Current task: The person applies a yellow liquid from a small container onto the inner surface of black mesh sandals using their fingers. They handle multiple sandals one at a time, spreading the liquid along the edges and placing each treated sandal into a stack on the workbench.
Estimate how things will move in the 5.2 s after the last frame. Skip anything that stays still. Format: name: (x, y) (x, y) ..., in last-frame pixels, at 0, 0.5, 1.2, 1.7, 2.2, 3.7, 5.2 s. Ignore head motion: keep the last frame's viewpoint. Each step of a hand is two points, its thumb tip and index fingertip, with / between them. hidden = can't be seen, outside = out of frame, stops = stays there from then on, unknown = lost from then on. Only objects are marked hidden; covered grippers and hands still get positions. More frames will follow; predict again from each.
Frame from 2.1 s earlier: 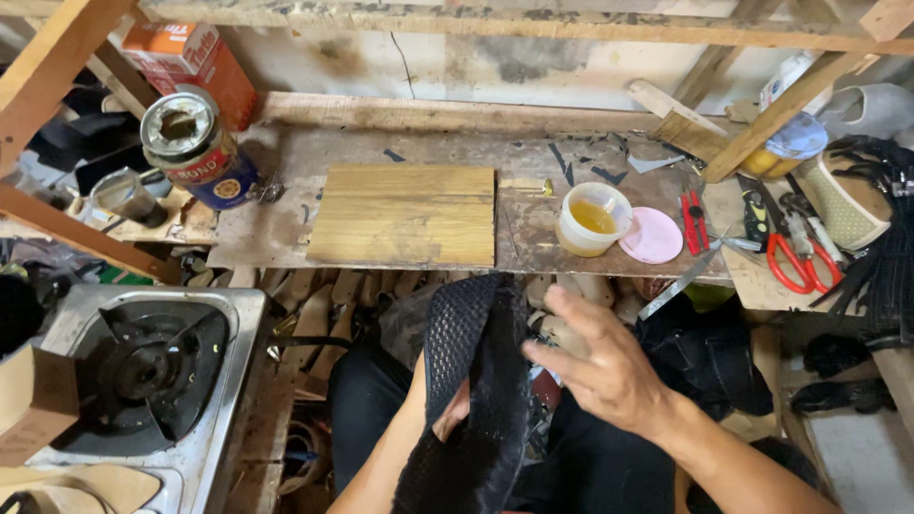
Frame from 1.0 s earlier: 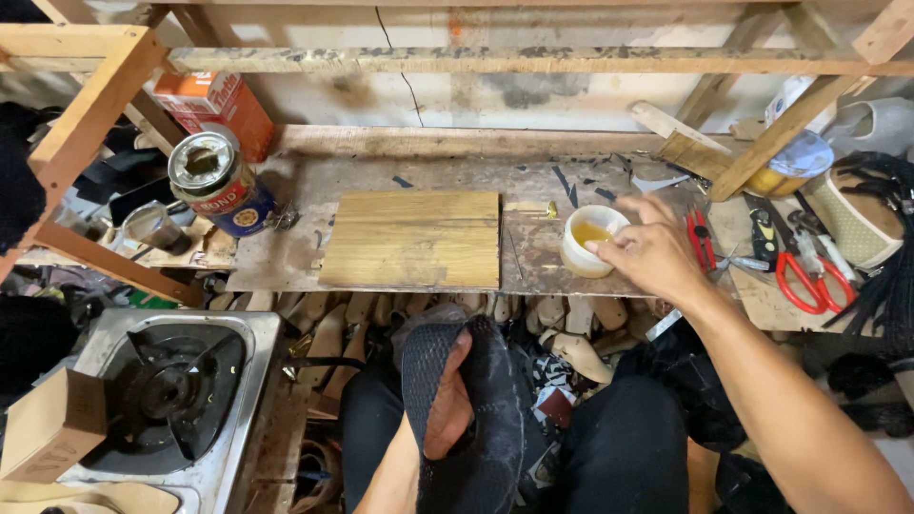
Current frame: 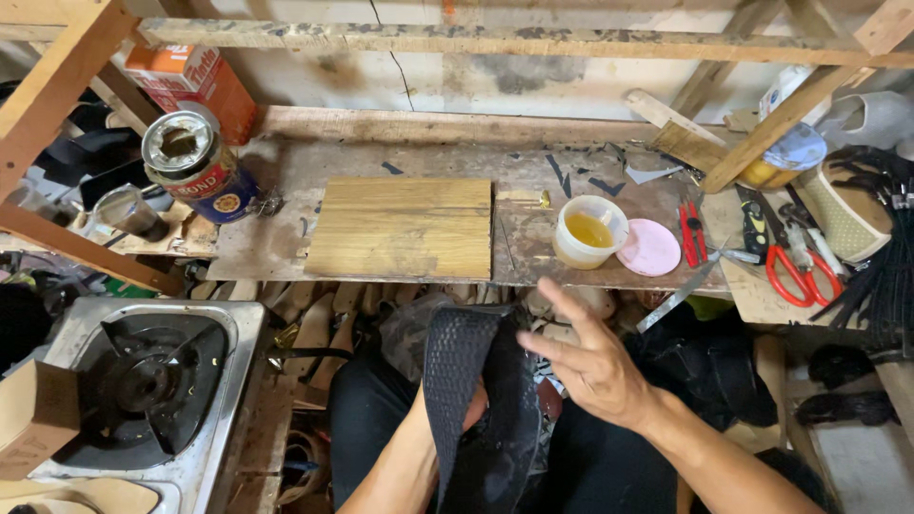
black mesh sandal upper: (483, 403) (478, 411) (454, 393) (481, 404) (465, 400) (453, 384) (441, 357)
left hand: (486, 336)/(486, 321) (505, 348)/(501, 371) (481, 336)/(495, 335) (501, 355)/(518, 337) (481, 333)/(498, 320) (486, 350)/(497, 364) (485, 328)/(506, 346)
right hand: (548, 351)/(524, 337) (548, 324)/(544, 283) (568, 333)/(561, 313) (558, 369)/(532, 346) (560, 367)/(536, 355) (554, 379)/(528, 351) (574, 271)/(583, 237)

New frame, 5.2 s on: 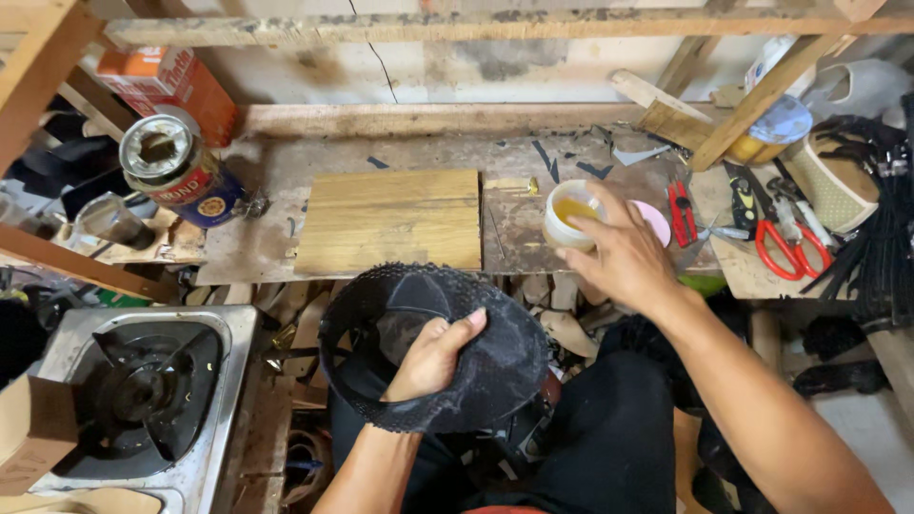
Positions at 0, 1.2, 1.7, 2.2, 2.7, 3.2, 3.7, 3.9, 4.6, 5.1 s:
black mesh sandal upper: (437, 350) (435, 400) (419, 392) (437, 405) (427, 412) (433, 402) (454, 381) (451, 382) (475, 392) (476, 382)
left hand: (479, 318)/(501, 335) (482, 341)/(501, 355) (463, 340)/(484, 349) (497, 363)/(515, 354) (481, 362)/(501, 359) (480, 347)/(499, 350) (451, 315)/(458, 326) (457, 323)/(465, 327) (480, 339)/(495, 333) (480, 332)/(492, 331)
right hand: (566, 257)/(574, 222) (531, 307)/(519, 279) (568, 234)/(588, 235) (556, 348)/(525, 330) (560, 363)/(536, 357) (554, 357)/(533, 349) (574, 254)/(586, 233) (570, 243)/(583, 233) (551, 320)/(528, 293) (553, 247)/(566, 215)

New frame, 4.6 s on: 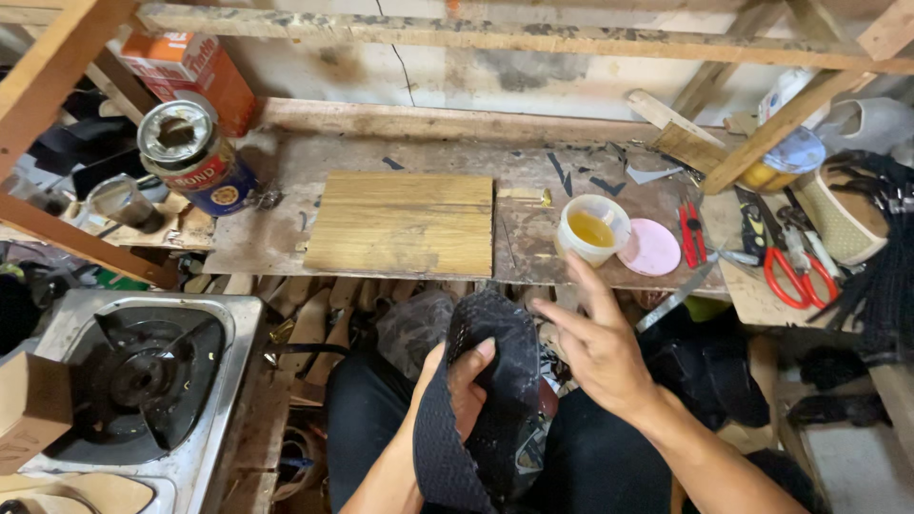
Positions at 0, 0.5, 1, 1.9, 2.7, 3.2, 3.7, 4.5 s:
black mesh sandal upper: (478, 400) (479, 389) (470, 385) (482, 393) (479, 395) (479, 387) (470, 380) (475, 387)
left hand: (486, 346)/(501, 341) (486, 339)/(498, 340) (479, 334)/(490, 324) (492, 361)/(504, 350) (492, 364)/(502, 346) (492, 346)/(495, 343) (485, 338)/(498, 337) (497, 353)/(513, 381)
right hand: (558, 332)/(537, 304) (563, 260)/(577, 229) (580, 293)/(577, 289) (563, 356)/(540, 341) (561, 344)/(534, 317) (561, 278)/(566, 250) (588, 248)/(605, 255) (563, 353)/(541, 343)

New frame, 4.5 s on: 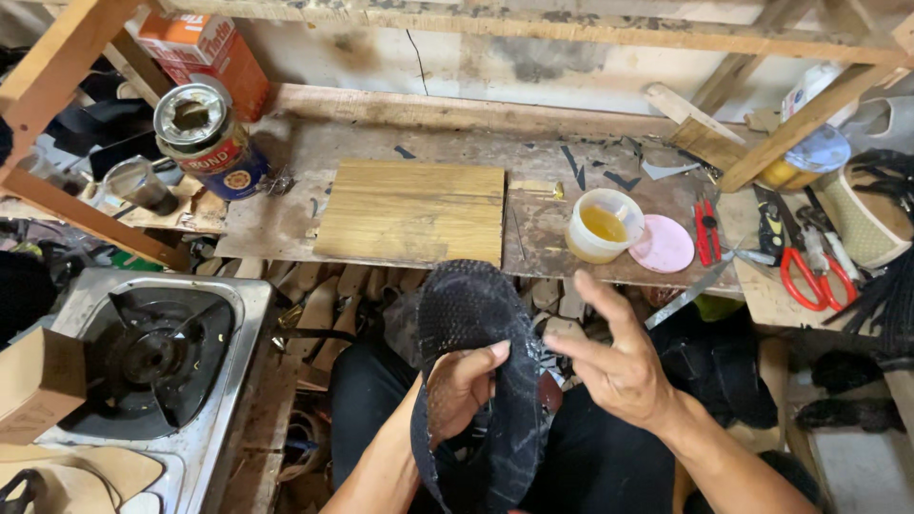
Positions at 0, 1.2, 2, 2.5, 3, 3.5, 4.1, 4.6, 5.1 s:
black mesh sandal upper: (480, 378) (469, 378) (468, 371) (469, 374) (475, 371) (447, 372) (451, 359) (454, 371) (471, 368)
left hand: (503, 346)/(518, 374) (501, 353)/(510, 368) (489, 327)/(495, 351) (503, 339)/(494, 376) (492, 329)/(501, 352) (480, 344)/(493, 341) (494, 331)/(513, 333) (504, 344)/(515, 353) (501, 326)/(515, 319)
right hand: (570, 348)/(548, 336) (561, 333)/(553, 290) (566, 343)/(557, 315) (566, 355)/(544, 343) (538, 375)/(529, 326) (574, 252)/(594, 218) (545, 377)/(533, 338) (569, 369)/(538, 356) (543, 385)/(541, 337)

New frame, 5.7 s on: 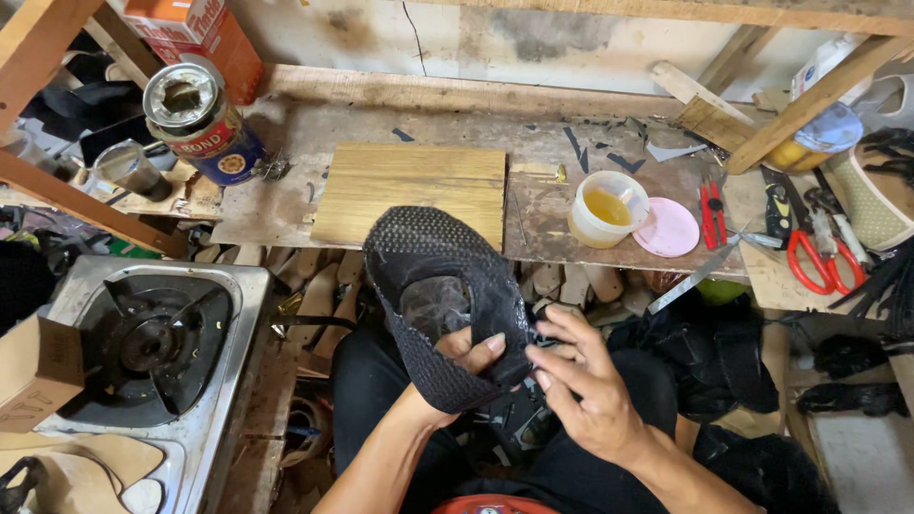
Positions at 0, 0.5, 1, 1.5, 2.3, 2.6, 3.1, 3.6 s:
black mesh sandal upper: (450, 307) (452, 349) (472, 379) (485, 390) (465, 411) (482, 427) (484, 410) (454, 395)
left hand: (499, 338)/(517, 328) (500, 338)/(520, 334) (486, 331)/(489, 325) (483, 334)/(485, 342) (518, 335)/(531, 305) (515, 360)/(537, 350) (518, 337)/(537, 318) (498, 333)/(513, 320)
right hand: (545, 376)/(530, 352) (559, 354)/(540, 341) (610, 246)/(613, 220) (563, 332)/(549, 312) (558, 373)/(532, 373) (566, 353)/(541, 341) (563, 389)/(531, 365) (569, 414)/(540, 408)

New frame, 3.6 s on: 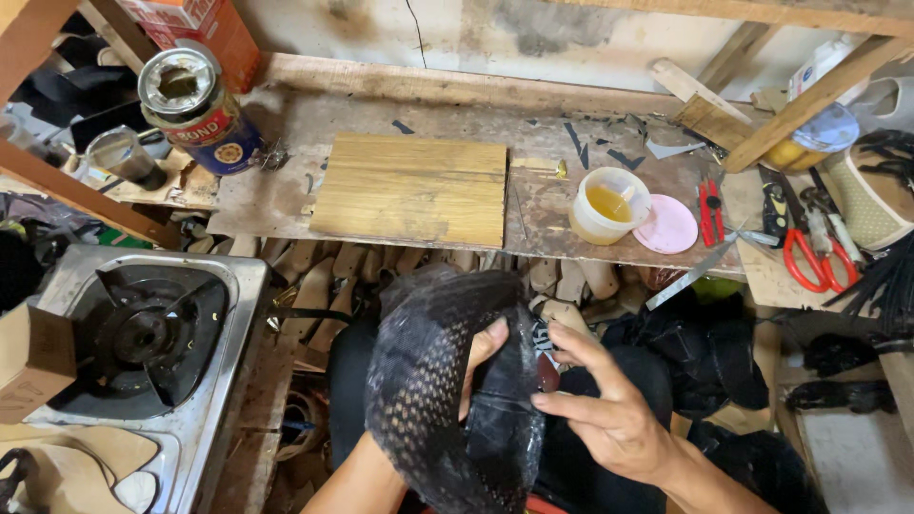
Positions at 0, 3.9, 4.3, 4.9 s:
stack of black sandal uppers: hidden (363, 51) (458, 156) (459, 163)
left hand: (499, 326)/(514, 314) (366, 148)/(418, 89) (462, 233)/(472, 158) (412, 171)/(399, 144)

